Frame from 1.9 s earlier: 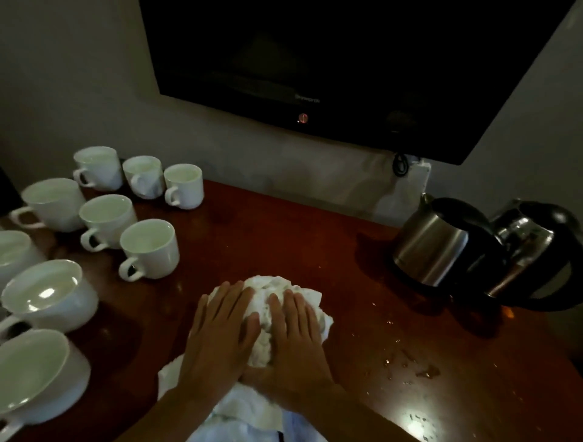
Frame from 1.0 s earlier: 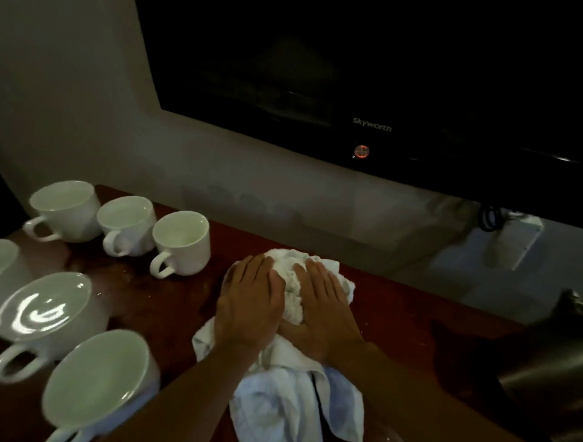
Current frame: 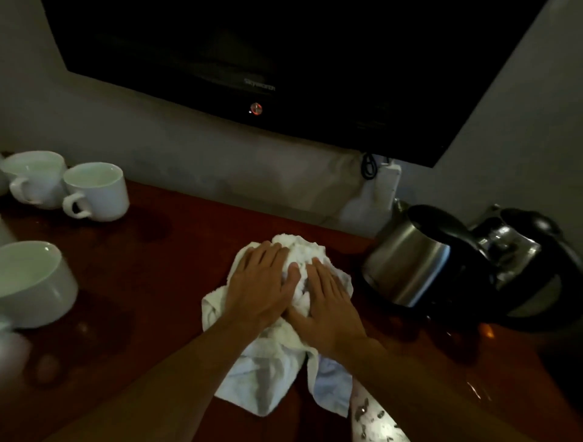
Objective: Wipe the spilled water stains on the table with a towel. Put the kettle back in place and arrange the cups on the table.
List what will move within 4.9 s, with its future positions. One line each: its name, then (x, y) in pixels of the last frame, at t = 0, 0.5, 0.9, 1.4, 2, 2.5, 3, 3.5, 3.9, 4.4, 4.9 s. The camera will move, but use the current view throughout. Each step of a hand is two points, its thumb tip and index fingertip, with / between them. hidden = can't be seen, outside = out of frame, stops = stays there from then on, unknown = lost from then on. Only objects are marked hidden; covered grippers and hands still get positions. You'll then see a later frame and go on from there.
white towel: (278, 324) (324, 409) (334, 432) (342, 368) stops
brushed steel kettle: (419, 258) (419, 258) (419, 258) (419, 258) (419, 258) (390, 245) (252, 242) (164, 334) (123, 380) hidden hidden
shiny steel kettle with orange switch: (519, 264) (519, 264) (519, 264) (519, 264) (519, 264) (519, 264) (519, 264) (519, 264) (519, 264) (519, 264) (507, 262)
left hand: (295, 265)/(283, 249) (369, 381)/(343, 349) (374, 419)/(364, 355) (424, 222)/(389, 187) (417, 260)/(450, 195) (405, 254)/(437, 196) (266, 245)/(293, 164) (151, 367)/(202, 238) (137, 407)/(187, 252) (422, 213)/(420, 131) (509, 266)/(563, 213)
right hand: (285, 305)/(307, 260) outside/(384, 356) outside/(401, 375) (429, 263)/(461, 218) (453, 258)/(474, 218) (428, 245)/(431, 215) (287, 227)/(288, 186) (188, 340)/(197, 260) (132, 405)/(204, 292) (557, 227)/(574, 188) (539, 260)/(550, 248)

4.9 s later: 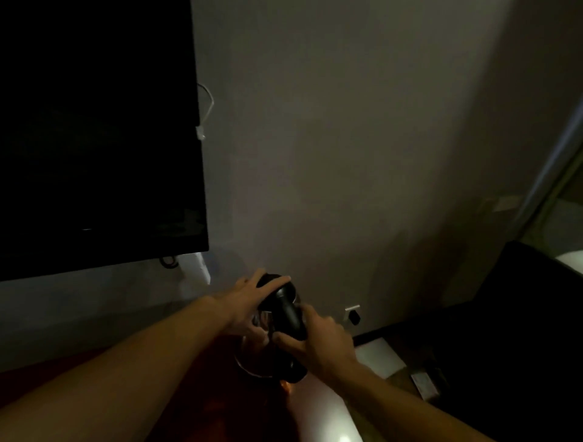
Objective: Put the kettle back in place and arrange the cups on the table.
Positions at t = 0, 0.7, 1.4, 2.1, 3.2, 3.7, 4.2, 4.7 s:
white towel: outside outside outside outside outside outside (268, 383) (273, 386)
shiny steel kettle with orange switch: (271, 328) (162, 343) outside outside outside stops
left hand: (266, 337)/(290, 274) (157, 351)/(176, 276) outside outside outside outside/(198, 414) (257, 328)/(248, 305) (266, 354)/(259, 327)
right hand: (270, 333)/(291, 307) (167, 340)/(172, 305) outside outside outside outside/(234, 411) (262, 337)/(275, 313) (277, 364)/(284, 334)

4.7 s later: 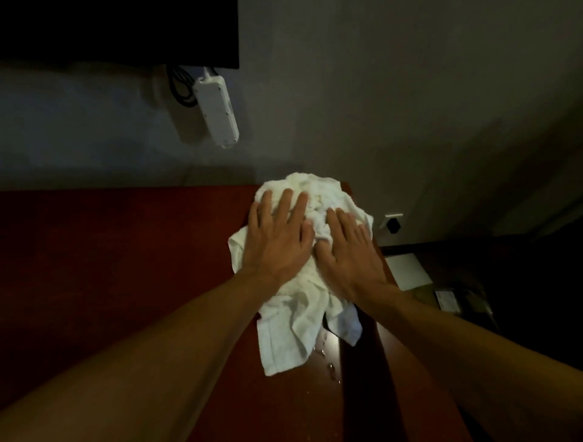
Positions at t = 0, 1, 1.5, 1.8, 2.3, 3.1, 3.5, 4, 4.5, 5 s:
white towel: (302, 269) (360, 441) (316, 428) (219, 327) (152, 271) (146, 419) outside (143, 378) stops
left hand: (308, 223)/(300, 194) outside outside/(305, 396) (171, 302)/(160, 252) (99, 221)/(80, 193) outside outside unknown
right hand: (322, 237)/(332, 208) outside outside/(364, 423) (184, 321)/(213, 258) (119, 230)/(138, 191) outside outside outside unknown

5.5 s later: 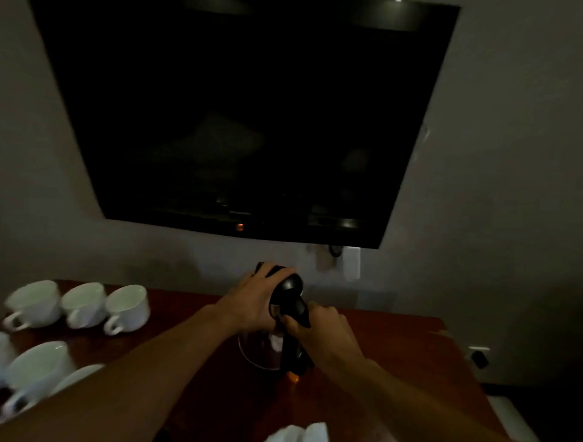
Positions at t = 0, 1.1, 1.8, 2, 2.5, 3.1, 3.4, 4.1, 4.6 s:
brushed steel kettle: outside outside outside outside outside (231, 395) (322, 329) (372, 328) (379, 327)
shiny steel kettle with orange switch: (273, 321) (431, 327) (447, 323) stops
left hand: (282, 328)/(296, 271) (431, 328)/(462, 281) (103, 420)/(125, 322) outside/(67, 390) outside/(140, 430) (194, 431)/(232, 341) (304, 346)/(326, 283) (358, 322)/(386, 284) (300, 311)/(312, 248)
right hand: (285, 315)/(299, 324) (456, 318)/(470, 319) (148, 395)/(191, 338) outside/(125, 392) outside/(150, 403) (190, 387)/(234, 333) (302, 309)/(328, 278) (360, 295)/(390, 294) (308, 282)/(346, 261)

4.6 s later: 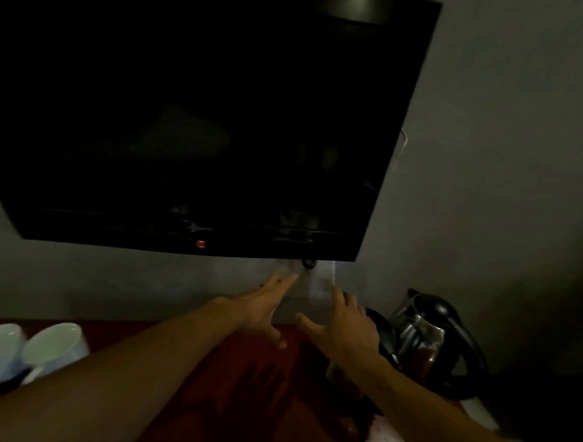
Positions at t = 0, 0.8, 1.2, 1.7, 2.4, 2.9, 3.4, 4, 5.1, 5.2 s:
white cup: (55, 350) (55, 350) (55, 350) (57, 351) (186, 334) (272, 336) (283, 343) stops
white cup: (9, 351) (9, 351) (9, 351) (14, 353) (134, 333) (230, 335) (244, 339) (235, 335) stops
left hand: (285, 343)/(297, 269) (12, 399)/(2, 312) (15, 375)/(21, 299) (13, 368)/(34, 319) (145, 340)/(144, 310) (242, 343)/(237, 311) (256, 347)/(252, 312) (145, 351)/(128, 298) outside outside
right hand: (295, 312)/(334, 282) (34, 371)/(105, 308) (1, 376)/(69, 321) (26, 366)/(71, 311) (164, 345)/(194, 293) (255, 346)/(274, 303) (269, 354)/(286, 308) (164, 344)/(189, 291) outside/(24, 435) outside/(30, 436)

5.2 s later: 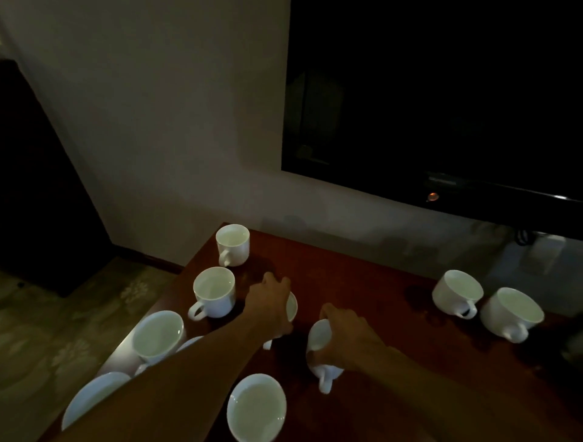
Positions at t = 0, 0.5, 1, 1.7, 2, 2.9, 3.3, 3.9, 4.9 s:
white cup: (233, 245) (233, 245) (233, 245) (233, 245) (233, 245) (231, 243) (235, 246) (329, 248) (407, 282)
white cup: (326, 351) (447, 342) (502, 363) (502, 369) stops
white cup: (281, 315) (393, 312) (459, 336) stops
white cup: (214, 292) (214, 292) (214, 292) (214, 292) (214, 292) (221, 294) (223, 293) (295, 293) (414, 313)
left hand: (289, 328)/(286, 281) (408, 328)/(392, 279) (488, 346)/(460, 294) (469, 327)/(437, 277) (349, 295)/(319, 245) (236, 297)/(222, 259) (234, 298)/(223, 261) (318, 297)/(294, 263) (444, 324)/(405, 289)
right hand: (311, 360)/(320, 318) (441, 342)/(446, 311) (510, 366)/(502, 324) (499, 327)/(500, 302) (402, 308)/(406, 271) (209, 252)/(234, 230) (216, 250)/(238, 223) (319, 253)/(335, 206) (413, 293)/(416, 246)

